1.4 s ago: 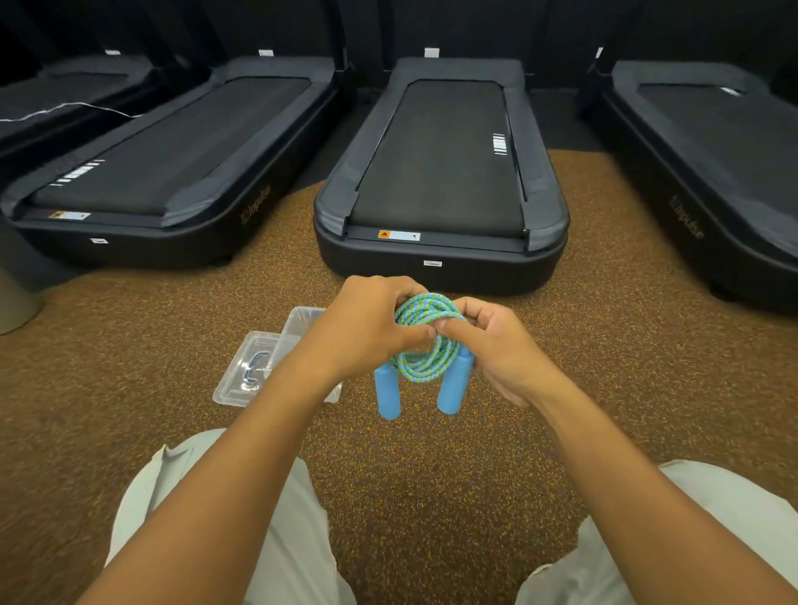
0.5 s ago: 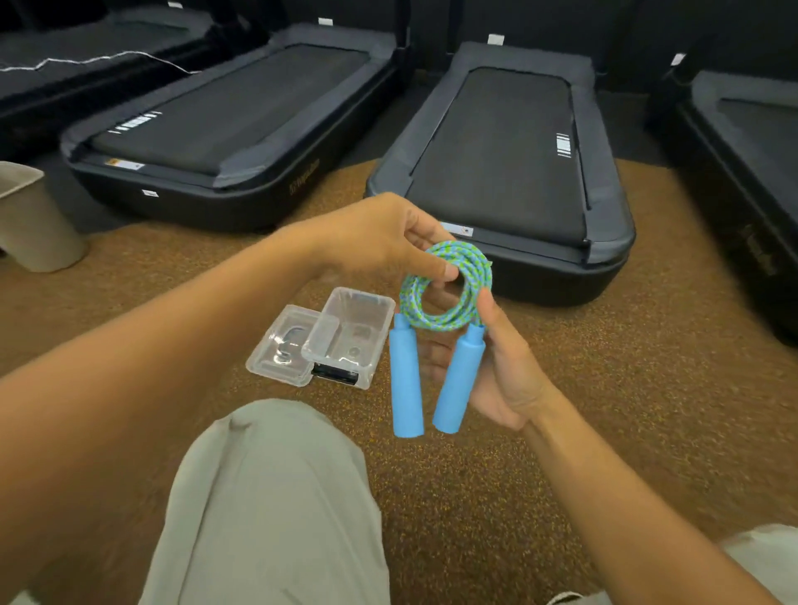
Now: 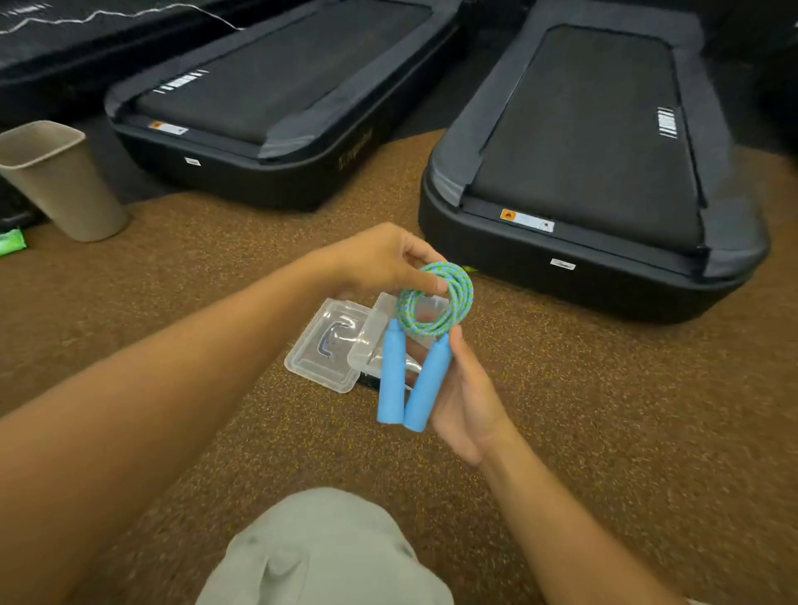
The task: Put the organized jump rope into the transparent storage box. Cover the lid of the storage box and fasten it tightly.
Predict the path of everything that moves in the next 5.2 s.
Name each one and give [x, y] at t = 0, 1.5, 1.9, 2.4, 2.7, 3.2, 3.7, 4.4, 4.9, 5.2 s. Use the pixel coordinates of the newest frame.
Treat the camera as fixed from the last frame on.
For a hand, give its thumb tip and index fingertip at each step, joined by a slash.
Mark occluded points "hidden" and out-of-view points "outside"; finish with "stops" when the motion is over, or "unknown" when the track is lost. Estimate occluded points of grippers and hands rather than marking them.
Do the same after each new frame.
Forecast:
green jump rope with blue handles: [425, 334] [398, 336] [397, 344] stops
clear plastic lid with black handle: [334, 343] [334, 343] [334, 343] [334, 343] [334, 343] [334, 343] [335, 346] [324, 294] [341, 309] [354, 315]
left hand: [442, 288]/[450, 278] [402, 307]/[403, 307] [408, 310]/[409, 308] [403, 309]/[399, 299] [381, 309]/[381, 305] [330, 335]/[328, 330] [307, 361]/[281, 362] [297, 324]/[292, 312] [334, 348]/[335, 330] [302, 339]/[284, 333]
right hand: [449, 328]/[412, 322] [404, 320]/[396, 324] [407, 328]/[396, 334] [409, 328]/[413, 329] [418, 318]/[407, 317] [375, 299]/[367, 306] [344, 303]/[348, 302] [350, 247]/[349, 266] [368, 270]/[368, 268] [382, 266]/[382, 260]

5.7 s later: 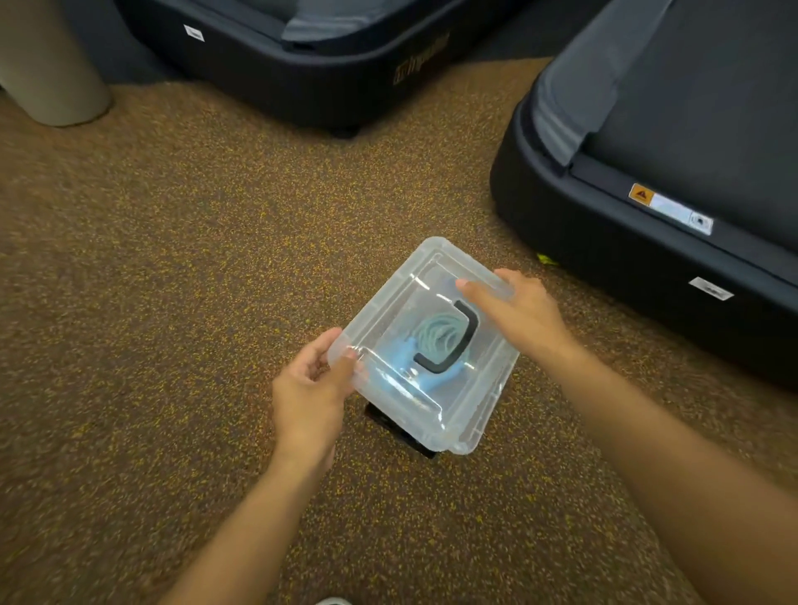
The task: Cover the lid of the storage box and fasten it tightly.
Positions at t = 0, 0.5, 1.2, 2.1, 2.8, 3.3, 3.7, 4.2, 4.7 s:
clear plastic lid with black handle: [424, 343] [440, 349] [439, 357] [437, 360] [438, 357] [436, 358] [442, 355] stops
left hand: [355, 359]/[337, 330] [376, 370]/[361, 344] [383, 371]/[373, 354] [468, 301]/[465, 253] [466, 300]/[466, 257] [466, 301]/[465, 264] [462, 298]/[462, 256] [387, 372]/[364, 356] [379, 387]/[372, 385]
right hand: [462, 282]/[489, 273] [490, 291]/[498, 265] [505, 302]/[499, 291] [506, 308]/[515, 295] [506, 305]/[517, 292] [509, 298]/[514, 295] [516, 301]/[524, 293] [438, 439]/[450, 403] [419, 454]/[443, 415]

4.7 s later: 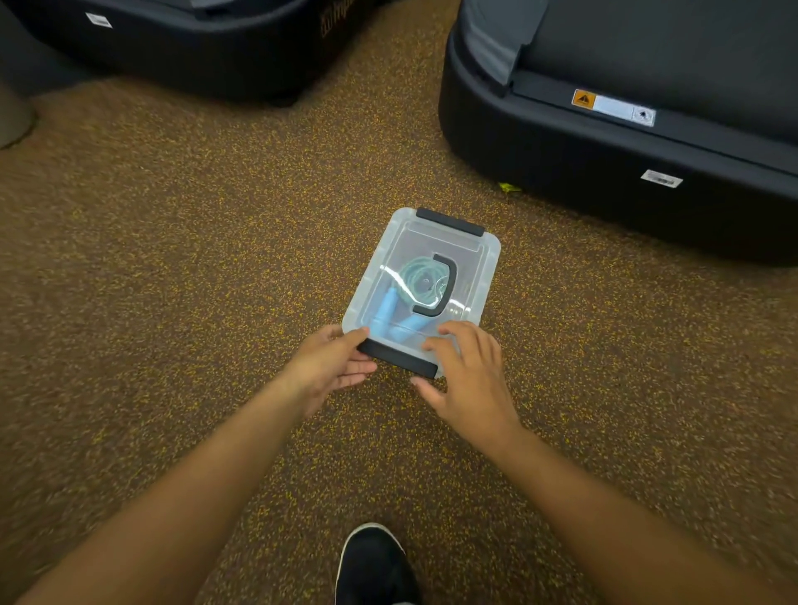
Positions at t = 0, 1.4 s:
left hand: [364, 332]/[360, 334] [363, 354]/[371, 319]

